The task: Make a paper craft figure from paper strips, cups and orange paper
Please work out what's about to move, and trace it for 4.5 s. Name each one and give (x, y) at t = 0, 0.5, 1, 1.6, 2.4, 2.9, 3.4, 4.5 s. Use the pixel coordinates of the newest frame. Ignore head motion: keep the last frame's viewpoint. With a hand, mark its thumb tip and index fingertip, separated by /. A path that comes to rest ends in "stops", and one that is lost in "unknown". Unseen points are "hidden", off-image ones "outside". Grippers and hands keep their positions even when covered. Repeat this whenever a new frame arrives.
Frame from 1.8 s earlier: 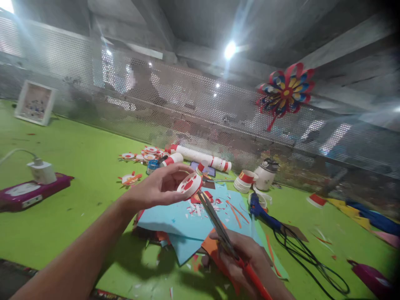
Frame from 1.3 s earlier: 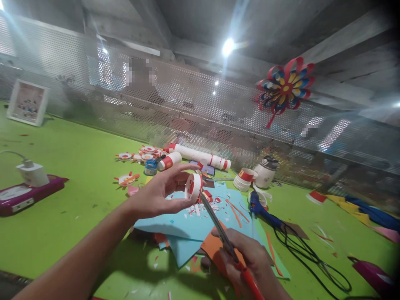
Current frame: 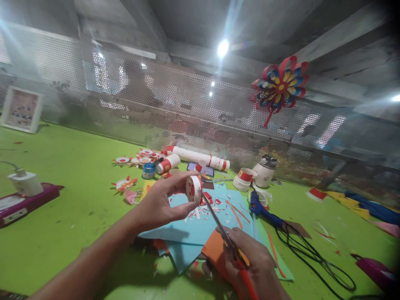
red and yellow handled scissors: (232, 247) (231, 248) (231, 247) (231, 248) (239, 231) (231, 247) (244, 231) (228, 210)
white and red paper cup base: (194, 189) (194, 188) (194, 188) (193, 189) (191, 190) (189, 191) (192, 191) (200, 209)
left hand: (197, 203)/(201, 176) (196, 202)/(199, 173) (196, 202)/(199, 173) (194, 202)/(198, 173) (193, 198)/(199, 191) (190, 194)/(194, 188) (187, 188)/(198, 194) (209, 216)/(205, 209)
right hand: (222, 249)/(218, 238) (222, 254)/(217, 240) (224, 250)/(217, 239) (221, 253)/(217, 243) (232, 241)/(223, 230) (231, 251)/(215, 238) (233, 236)/(225, 219) (218, 219)/(212, 197)

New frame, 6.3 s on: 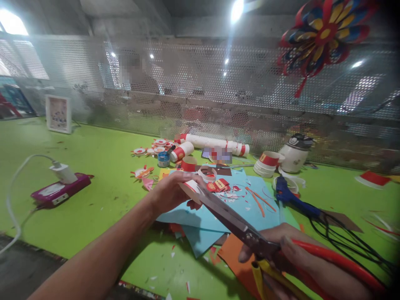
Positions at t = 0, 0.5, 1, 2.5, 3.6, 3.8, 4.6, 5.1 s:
red and yellow handled scissors: hidden hidden hidden (264, 209) (271, 203) (268, 207) (280, 218) (270, 217)
white and red paper cup base: (192, 191) (191, 190) (191, 187) (200, 190) (212, 195) stops
left hand: (190, 176)/(203, 196) (189, 175)/(204, 193) (191, 171)/(200, 192) (204, 173)/(210, 197) (211, 179)/(226, 196) (208, 177)/(224, 191) (211, 176)/(218, 194) (211, 177)/(218, 194)

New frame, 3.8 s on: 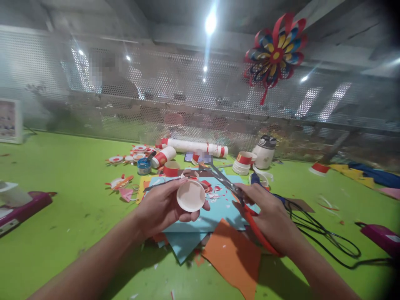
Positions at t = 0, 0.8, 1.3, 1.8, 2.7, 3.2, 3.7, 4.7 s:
red and yellow handled scissors: (242, 202) (253, 210) (246, 211) stops
white and red paper cup base: (191, 196) (188, 196) (190, 198) (194, 200) (194, 201) (194, 203) stops
left hand: (188, 180)/(203, 192) (190, 179)/(198, 195) (191, 180)/(199, 196) (194, 183)/(206, 197) (197, 185)/(208, 201) (198, 186)/(208, 206) stops
right hand: (240, 204)/(234, 186) (257, 213)/(239, 198) (251, 213)/(236, 202) (252, 215)/(239, 205) (252, 217)/(241, 203) (255, 216)/(240, 201) (250, 217)/(240, 203) (255, 218)/(238, 205)

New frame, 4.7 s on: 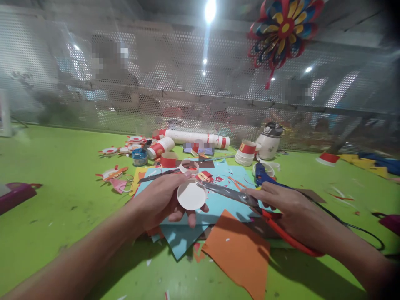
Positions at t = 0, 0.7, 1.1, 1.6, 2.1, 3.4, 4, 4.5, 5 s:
red and yellow handled scissors: (252, 203) (252, 203) (251, 204) (250, 203) (251, 204) (261, 206) (267, 196) (263, 205) (258, 215)
white and red paper cup base: (192, 194) (192, 194) (192, 193) (191, 192) (193, 195) (192, 194) (203, 188) (197, 182) (195, 171)
left hand: (196, 174)/(206, 199) (195, 175)/(202, 192) (197, 174)/(205, 188) (197, 176)/(204, 192) (197, 175)/(208, 197) (194, 174)/(208, 188) (196, 187)/(212, 175) (194, 178)/(206, 163) (200, 182)/(201, 159)
right hand: (262, 210)/(242, 195) (262, 210)/(243, 196) (256, 209)/(243, 197) (258, 209)/(244, 196) (260, 210)/(243, 194) (255, 213)/(245, 200) (256, 198)/(248, 188) unknown

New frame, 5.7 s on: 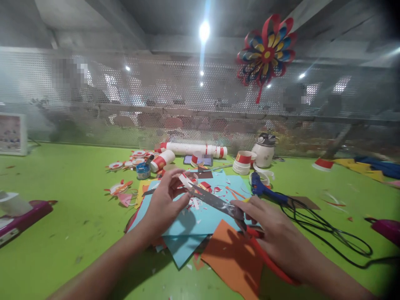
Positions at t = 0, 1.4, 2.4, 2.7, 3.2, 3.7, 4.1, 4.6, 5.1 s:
red and yellow handled scissors: (240, 217) (237, 218) (236, 218) (236, 217) (235, 218) (235, 219) (238, 215) (250, 209) (250, 225)
left hand: (193, 192)/(187, 174) (195, 193)/(189, 176) (193, 193)/(187, 175) (192, 193)/(187, 175) (192, 193)/(187, 175) (193, 194)/(188, 176) (192, 195)/(191, 177) (196, 196)/(197, 177) (180, 185)/(195, 173)
right hand: (245, 225)/(231, 206) (247, 220)/(232, 207) (248, 220)/(232, 207) (245, 220)/(231, 207) (245, 221)/(230, 207) (242, 221)/(230, 211) (253, 219)/(233, 205) (247, 213)/(237, 199) (251, 240)/(236, 231)

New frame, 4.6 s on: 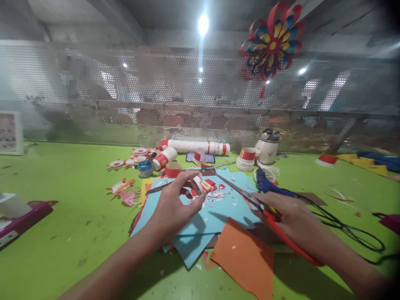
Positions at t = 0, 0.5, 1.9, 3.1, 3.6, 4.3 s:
red and yellow handled scissors: (260, 207) (263, 223) (260, 231) (259, 229) (260, 231) (262, 234)
left hand: (203, 194)/(204, 174) (187, 183)/(202, 169) (192, 197)/(206, 179) stops
right hand: (256, 210)/(245, 196) (266, 240)/(247, 230) (274, 243)/(247, 247) (268, 237)/(246, 241) (266, 244)/(246, 243) (263, 251)/(254, 252)

